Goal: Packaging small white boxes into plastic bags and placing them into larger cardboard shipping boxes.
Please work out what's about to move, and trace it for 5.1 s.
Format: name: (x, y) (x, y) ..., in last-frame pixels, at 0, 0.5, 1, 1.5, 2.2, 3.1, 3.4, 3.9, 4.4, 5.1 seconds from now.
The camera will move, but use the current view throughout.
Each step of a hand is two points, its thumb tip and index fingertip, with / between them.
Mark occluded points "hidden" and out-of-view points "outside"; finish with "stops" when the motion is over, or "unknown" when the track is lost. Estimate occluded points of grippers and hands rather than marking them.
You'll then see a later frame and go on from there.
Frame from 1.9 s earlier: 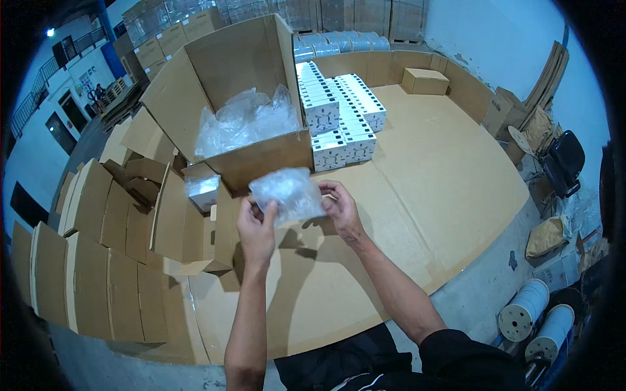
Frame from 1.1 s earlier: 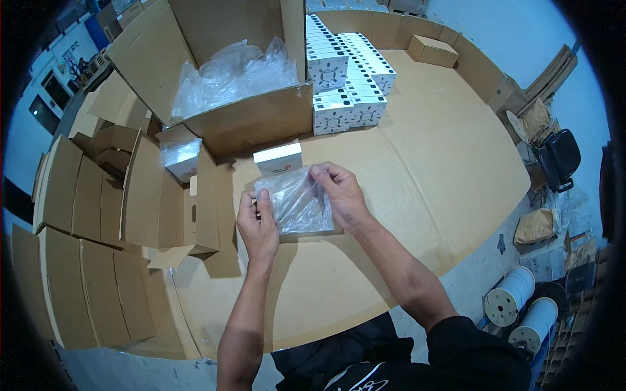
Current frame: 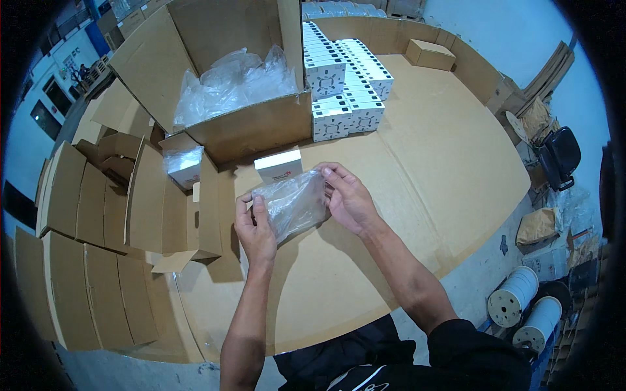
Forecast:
clear plastic bag: (291, 205) (290, 195) (300, 230) (285, 204) (289, 211) (292, 214) (290, 212) (289, 211) (296, 218) (299, 223)
left hand: (256, 196)/(262, 199) (236, 200)/(245, 205) (282, 207)/(277, 209) (253, 195)/(256, 200) (255, 196)/(259, 197) (259, 196)/(272, 197) (243, 197)/(250, 191) (289, 208)/(277, 198) (294, 211)/(283, 199) (297, 213)/(290, 202)
right hand: (327, 168)/(317, 168) (315, 177)/(321, 190) (303, 210)/(306, 204) (309, 182)/(308, 192) (305, 186)/(304, 195) (311, 182)/(305, 192) (311, 184)/(311, 196) (315, 186)/(317, 166) (303, 196)/(298, 180) (300, 199)/(298, 189)

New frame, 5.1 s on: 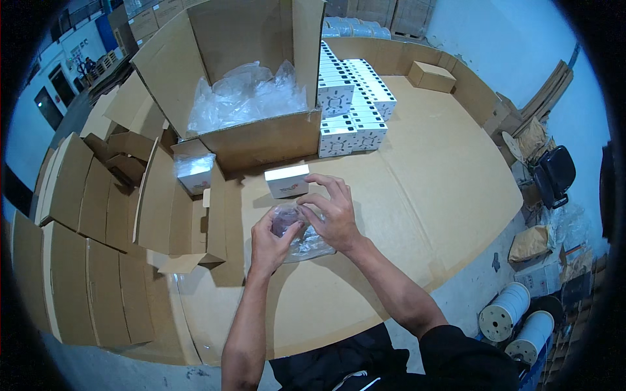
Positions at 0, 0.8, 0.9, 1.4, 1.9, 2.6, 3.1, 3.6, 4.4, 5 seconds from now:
clear plastic bag: (303, 234) (298, 228) (296, 226) (296, 215) (288, 209) (291, 214) (292, 214) (294, 220) (289, 200) (287, 193)
small white box with red logo: (288, 182) (288, 182) (288, 182) (288, 182) (289, 178) (300, 155) (298, 176) (293, 198) (289, 197) (287, 195)
left hand: (301, 224)/(295, 214) (304, 227)/(286, 204) (308, 233)/(287, 205) (305, 232)/(285, 205) (302, 231)/(280, 198) (302, 234)/(281, 200) (300, 233)/(281, 202) (291, 212)/(284, 202) (261, 184)/(268, 176) (252, 183)/(263, 166)
right hand: (305, 211)/(304, 202) (288, 213)/(287, 205) (285, 210)/(284, 204) (326, 159)/(316, 158) (309, 186)/(299, 166) (324, 162)/(330, 157) (321, 168)/(327, 163) (308, 182)/(312, 174) (314, 177)/(311, 175) (318, 172)/(316, 169)

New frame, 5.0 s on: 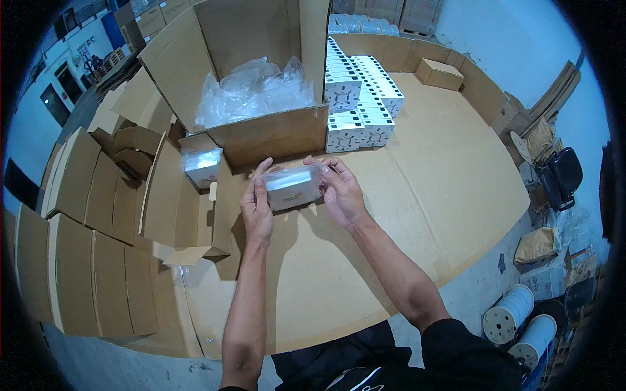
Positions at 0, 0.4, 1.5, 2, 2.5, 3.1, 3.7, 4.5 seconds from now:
clear plastic bag: (292, 188) (292, 191) (295, 192) (296, 192) (301, 191) (298, 194) (293, 193) (203, 161)
small white box with red logo: (292, 190) (293, 194) (296, 195) (298, 194) (302, 194) (298, 195) (295, 193) (206, 160)
left hand: (258, 177)/(269, 161) (288, 191)/(280, 177) (276, 179)/(268, 190) (276, 180)/(270, 190) (299, 200)/(302, 185) (298, 193)/(289, 175) (294, 197)/(287, 183) (287, 293)/(273, 272)
right hand: (323, 167)/(322, 164) (303, 190)/(300, 176) (318, 170)/(320, 166) (310, 192)/(304, 183) (309, 190)/(305, 179) (309, 190)/(305, 181) (309, 186)/(302, 174) (230, 154)/(228, 144)

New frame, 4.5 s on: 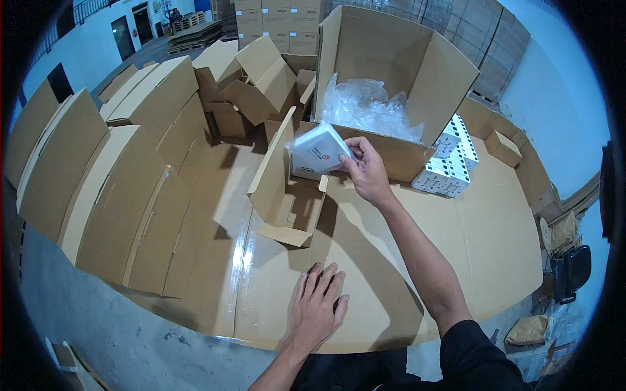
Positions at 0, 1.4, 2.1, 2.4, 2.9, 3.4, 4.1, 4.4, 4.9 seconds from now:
small white box with red logo: (319, 151) (310, 163) stops
small white box with red logo: hidden hidden hidden hidden (465, 176) (456, 210) (386, 197) stops
left hand: (345, 299)/(341, 275) (343, 298)/(341, 276) (375, 212)/(377, 198) (373, 213)/(376, 200) (373, 215)/(377, 201) (381, 220)/(384, 207) (360, 191)/(358, 191) (368, 198)/(362, 185) (363, 205)/(360, 185)
right hand: (341, 155)/(341, 145) (320, 170)/(321, 154) (476, 182)/(480, 171) (463, 175)/(471, 158) (468, 185)/(469, 174) (460, 217)/(463, 205) (397, 216)/(394, 199) (394, 209)/(395, 199) (393, 209)/(401, 202)

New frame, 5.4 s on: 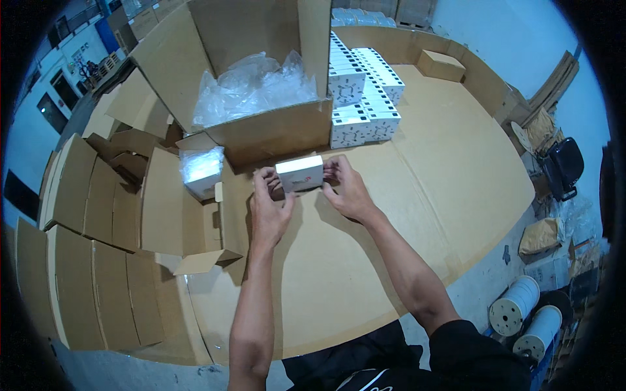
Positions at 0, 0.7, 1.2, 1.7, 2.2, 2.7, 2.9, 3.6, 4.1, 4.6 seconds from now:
clear plastic bag: hidden hidden hidden (264, 73) (245, 17) (315, 167) (319, 219) (314, 224) stops
left hand: (289, 193)/(273, 171) (238, 53)/(238, 49) (275, 95)/(275, 86) (264, 68)/(260, 67) (235, 8)/(238, 11) (298, 147)/(293, 151) (307, 196)/(302, 198) (282, 202)/(287, 203) (283, 200)/(287, 207) (276, 199)/(284, 207)
right hand: (325, 184)/(328, 169) (337, 193)/(336, 179) (336, 199)/(337, 182) (335, 198)/(336, 182) (338, 193)/(337, 180) (364, 168)/(348, 173) (347, 181)/(331, 182) (331, 189)/(332, 189) (328, 195)/(330, 190) (342, 182)/(345, 181)

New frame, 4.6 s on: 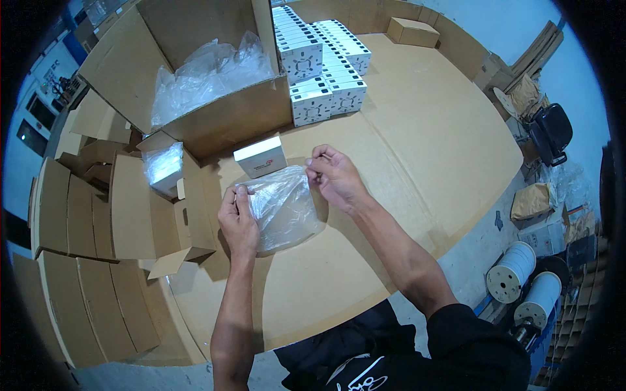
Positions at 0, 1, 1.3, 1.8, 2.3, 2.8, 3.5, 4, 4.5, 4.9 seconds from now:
clear plastic bag: (282, 207) (280, 214) (275, 183) (287, 200) (276, 195) (273, 201) (282, 206) (275, 207) (273, 193) (273, 189)
left hand: (240, 187)/(251, 194) (238, 187)/(251, 189) (241, 193)/(248, 182) (268, 194)/(268, 196) (249, 190)/(256, 198) (248, 190)/(254, 193) (281, 200)/(260, 193) (279, 199)/(255, 188) (296, 216)/(265, 183) (290, 214)/(261, 184)
right hand: (307, 160)/(310, 159) (298, 188)/(284, 179) (298, 172)/(296, 177) (304, 161)/(297, 167) (295, 173)/(297, 181) (285, 188)/(294, 188) (286, 184)/(284, 166) (273, 193)/(275, 185) (260, 178)/(263, 175) (304, 133)/(295, 118)

